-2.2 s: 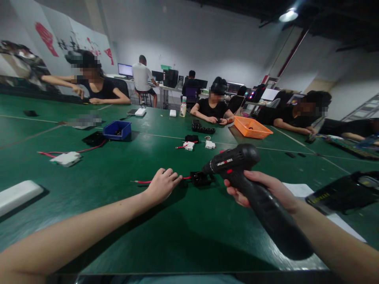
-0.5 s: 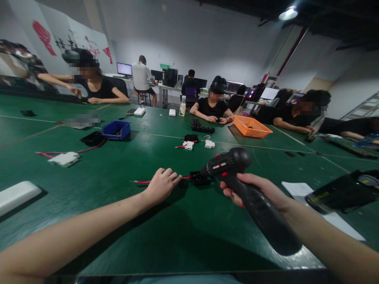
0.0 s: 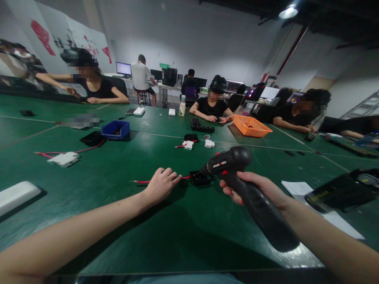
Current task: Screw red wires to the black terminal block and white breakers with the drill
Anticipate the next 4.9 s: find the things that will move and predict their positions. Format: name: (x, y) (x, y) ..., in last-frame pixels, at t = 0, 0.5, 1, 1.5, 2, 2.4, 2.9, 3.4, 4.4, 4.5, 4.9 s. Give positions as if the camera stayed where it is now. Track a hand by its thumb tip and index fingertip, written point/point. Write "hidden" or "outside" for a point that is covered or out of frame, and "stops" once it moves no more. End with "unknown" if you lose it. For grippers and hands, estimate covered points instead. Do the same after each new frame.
black and red cordless drill: (243, 183) (243, 183) (242, 183) (242, 183) (242, 184) (242, 185) (243, 184) (246, 184) (238, 179) stops
black terminal block wired to a white breaker: (197, 178) (197, 178) (198, 178) (198, 178) (198, 178) (198, 178) (198, 178) (197, 178) (184, 177) stops
left hand: (174, 182)/(182, 176) (174, 182)/(182, 176) (174, 183)/(182, 176) (175, 182)/(182, 176) (175, 182)/(182, 176) (174, 182)/(182, 176) (174, 182)/(182, 176) (175, 182)/(182, 177) (176, 181)/(182, 175) (177, 181)/(182, 175) (181, 190)/(186, 185)
right hand: (232, 172)/(223, 182) (231, 172)/(224, 183) (229, 173)/(224, 181) (229, 172)/(224, 183) (228, 173)/(224, 183) (229, 174)/(224, 183) (230, 174)/(223, 184) (236, 173)/(228, 184) (245, 185)/(239, 176) (245, 182)/(239, 172) (243, 179)/(235, 169)

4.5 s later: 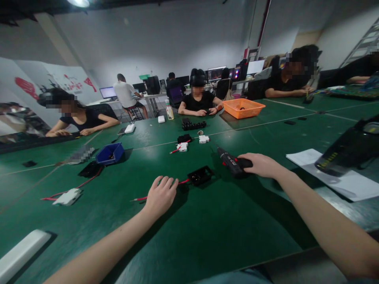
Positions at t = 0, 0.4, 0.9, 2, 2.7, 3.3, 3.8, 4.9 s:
left hand: (175, 189)/(179, 181) (180, 197)/(185, 190) (187, 213)/(178, 218) (187, 209)/(178, 214) (187, 208)/(177, 214) (187, 209)/(178, 214) (186, 208)/(178, 213) (191, 186)/(192, 177)
right hand: (245, 169)/(237, 160) (242, 167)/(232, 158) (215, 204)/(226, 210) (207, 233)/(219, 229) stops

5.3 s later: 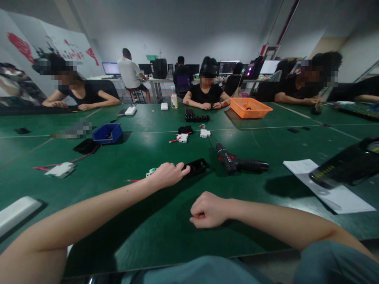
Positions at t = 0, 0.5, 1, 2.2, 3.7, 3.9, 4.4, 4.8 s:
black terminal block wired to a white breaker: (185, 169) (185, 168) (184, 166) (133, 148) (125, 148) stops
left hand: (181, 174)/(188, 167) (185, 174)/(187, 166) (182, 170)/(185, 164) (134, 153)/(126, 153) (129, 152)/(126, 143) stops
right hand: (193, 221)/(206, 218) (193, 221)/(207, 218) (192, 220)/(207, 219) (193, 220)/(207, 218) (191, 206)/(204, 208) stops

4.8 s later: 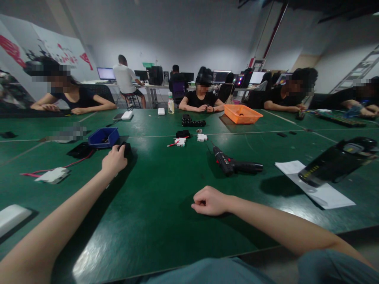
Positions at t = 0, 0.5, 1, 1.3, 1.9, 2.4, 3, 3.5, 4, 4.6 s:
short red wire: (172, 144) (172, 144) (172, 144) (172, 144) (171, 158) (184, 188) (183, 191) stops
white circuit breaker: (181, 142) (181, 142) (181, 142) (181, 142) (181, 142) (181, 142) (180, 143) (183, 157) (187, 171) (187, 171)
left hand: (126, 157)/(125, 145) (125, 158)/(125, 145) (125, 158)/(125, 145) (124, 157)/(125, 145) (123, 157)/(125, 145) (123, 156)/(125, 145) (122, 154)/(118, 145) (121, 155)/(115, 147) (123, 159)/(116, 145) (121, 159)/(120, 148)
right hand: (193, 207)/(206, 208) (207, 174)/(207, 172) (214, 158)/(214, 158) (192, 157)/(192, 155) (170, 159)/(172, 160) (183, 188)/(181, 184) (179, 147)/(179, 140) (179, 162)/(179, 153) (192, 175)/(186, 169) (192, 174)/(185, 170)

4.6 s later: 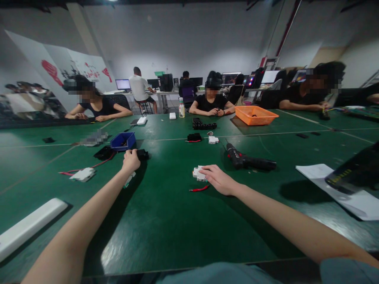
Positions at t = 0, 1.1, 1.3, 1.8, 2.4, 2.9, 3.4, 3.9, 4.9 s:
white circuit breaker: (200, 173) (197, 174) (195, 191) stops
short red wire: (194, 141) (194, 141) (194, 141) (192, 141) (201, 156) (198, 181) (201, 182) stops
black terminal block: (194, 137) (194, 137) (194, 137) (194, 137) (194, 137) (194, 137) (192, 137) (198, 153) (210, 170)
left hand: (138, 161)/(138, 150) (139, 160)/(138, 150) (141, 159)/(139, 151) (147, 155)/(141, 153) (144, 156)/(141, 156) (145, 156)/(141, 157) (144, 156)/(141, 157) (145, 156)/(141, 157) (147, 153)/(142, 158)
right hand: (206, 176)/(199, 172) (195, 173)/(196, 170) (193, 151)/(194, 149) (194, 145)/(195, 142) (203, 159)/(203, 157) (201, 179)/(200, 179) (191, 140)/(189, 134) (197, 156)/(194, 149) (211, 173)/(209, 165)

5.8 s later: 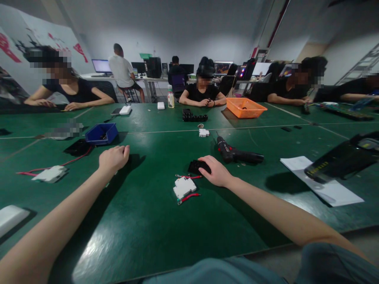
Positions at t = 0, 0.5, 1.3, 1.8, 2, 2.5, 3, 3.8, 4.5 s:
black terminal block wired to a white breaker: (121, 155) (125, 158) (124, 159) (116, 169) (111, 170) (109, 169) (111, 169) (111, 168) (140, 153)
left hand: (130, 148)/(126, 155) (134, 155)/(128, 154) (132, 156)/(126, 158) (126, 152)/(123, 151) (115, 163)/(115, 162) (112, 184)/(115, 171) (105, 179)/(109, 174) (100, 174)/(104, 172) (141, 156)/(141, 145)

